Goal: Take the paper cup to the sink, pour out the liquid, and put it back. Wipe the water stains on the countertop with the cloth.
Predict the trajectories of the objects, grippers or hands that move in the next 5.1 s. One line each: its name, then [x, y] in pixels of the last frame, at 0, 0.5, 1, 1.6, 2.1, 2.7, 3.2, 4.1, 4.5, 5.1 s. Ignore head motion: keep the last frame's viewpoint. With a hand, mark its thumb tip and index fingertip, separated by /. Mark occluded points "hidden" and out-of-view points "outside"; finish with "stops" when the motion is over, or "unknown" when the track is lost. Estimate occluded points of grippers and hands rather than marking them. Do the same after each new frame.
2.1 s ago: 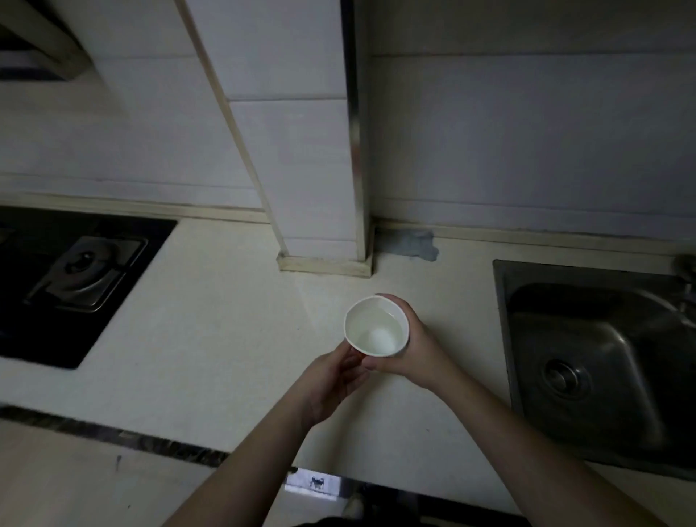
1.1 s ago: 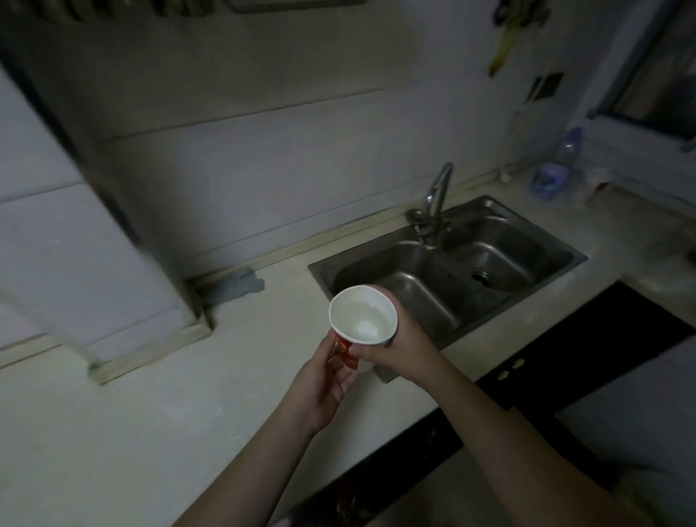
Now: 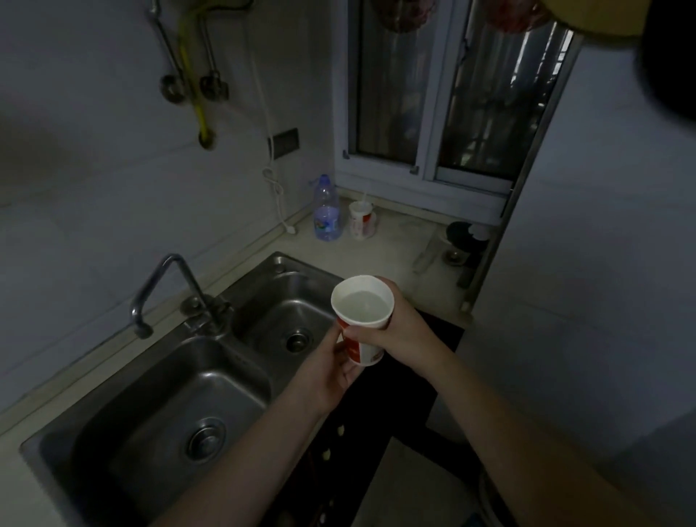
red and white paper cup: [363, 315] [362, 274] [343, 232] [341, 239] [341, 244] [344, 252] [344, 252] [344, 252] [344, 252] hidden
left hand: [349, 321]/[367, 333] [346, 271]/[361, 286] [331, 235]/[342, 247] [332, 238]/[340, 250] [334, 252]/[340, 252] [336, 253]/[338, 256] [332, 257]/[334, 260] [299, 334]/[281, 327] [240, 426]/[208, 417] outside
right hand: [346, 335]/[365, 284] [348, 282]/[363, 248] [332, 234]/[342, 209] [336, 242]/[340, 222] [337, 247]/[341, 226] [340, 251]/[345, 241] [350, 252]/[355, 248] [307, 318]/[305, 304] [241, 402]/[234, 383] outside

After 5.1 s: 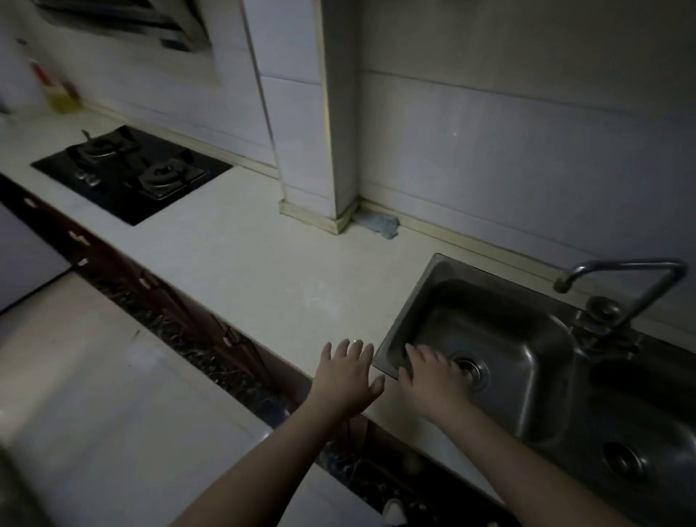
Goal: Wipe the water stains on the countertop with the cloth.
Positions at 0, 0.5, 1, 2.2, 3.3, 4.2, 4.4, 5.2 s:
blue-grey cloth: [376, 223] [376, 223] [376, 223] [376, 223] [376, 220] [331, 243] [313, 246] [271, 268]
left hand: [383, 375]/[369, 341] [324, 340]/[313, 313] [258, 307]/[267, 284] [342, 234]/[350, 220] [368, 228]/[374, 217] [314, 249]/[328, 239] [295, 252]/[309, 242] [252, 292]/[255, 299]
right hand: [401, 363]/[409, 337] [340, 332]/[344, 309] [281, 308]/[293, 289] [357, 239]/[369, 229] [375, 235]/[381, 221] [337, 260]/[338, 247] [324, 260]/[322, 250] [291, 274]/[290, 258]

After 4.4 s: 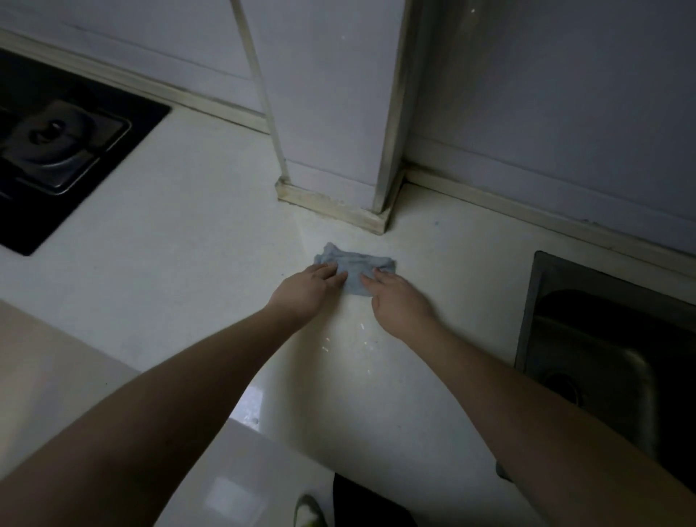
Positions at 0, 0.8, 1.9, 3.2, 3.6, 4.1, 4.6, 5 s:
blue-grey cloth: [355, 269] [301, 331] [373, 327] [416, 379] [388, 395] [365, 402] [366, 420] [370, 427]
left hand: [328, 285]/[346, 262] [283, 389]/[285, 381] [372, 383]/[383, 345] [390, 385]/[397, 362] [354, 417]/[372, 386] [332, 410]/[345, 392] [340, 403]/[358, 369] [339, 436]/[343, 422]
right hand: [377, 292]/[365, 269] [336, 334]/[324, 301] [407, 304]/[373, 301] [445, 423]/[433, 379] [409, 429]/[407, 396] [388, 416]/[396, 391] [385, 427]/[381, 419] [371, 468]/[368, 457]

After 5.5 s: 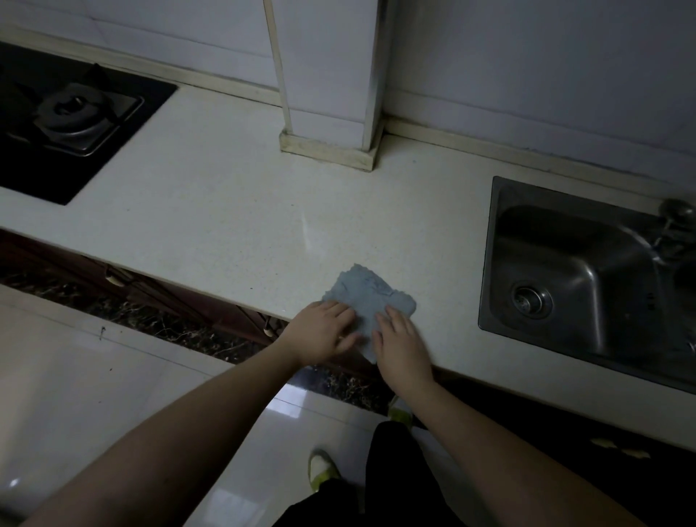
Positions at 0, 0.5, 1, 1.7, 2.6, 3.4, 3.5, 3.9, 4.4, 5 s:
blue-grey cloth: [368, 304] [375, 291] [390, 234] [390, 213] [381, 301] [382, 305] [386, 302] [404, 285] [399, 273] [401, 212]
left hand: [359, 334]/[349, 323] [361, 305]/[364, 278] [379, 249]/[379, 222] [385, 229]/[382, 205] [364, 311]/[371, 281] [356, 317]/[357, 300] [360, 307]/[357, 294] [379, 274]/[375, 268] [386, 296]/[390, 281] [392, 235]/[383, 228]
right hand: [374, 334]/[380, 318] [375, 323]/[389, 312] [388, 263]/[400, 231] [391, 242]/[396, 210] [389, 326]/[393, 293] [411, 338]/[411, 325] [412, 324]/[414, 316] [430, 280]/[427, 266] [420, 303]/[413, 292] [406, 240]/[412, 242]

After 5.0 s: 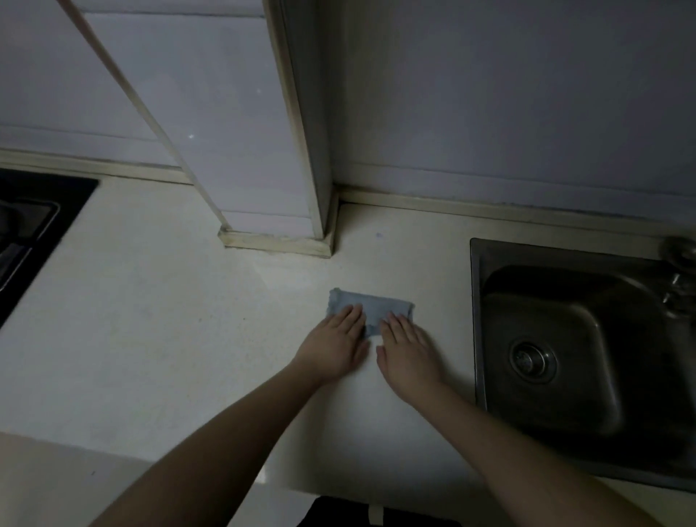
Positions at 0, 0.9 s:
blue-grey cloth: [371, 311] [374, 213]
left hand: [363, 347]/[353, 328] [369, 235]/[366, 218]
right hand: [380, 351]/[389, 340] [378, 239]/[379, 215]

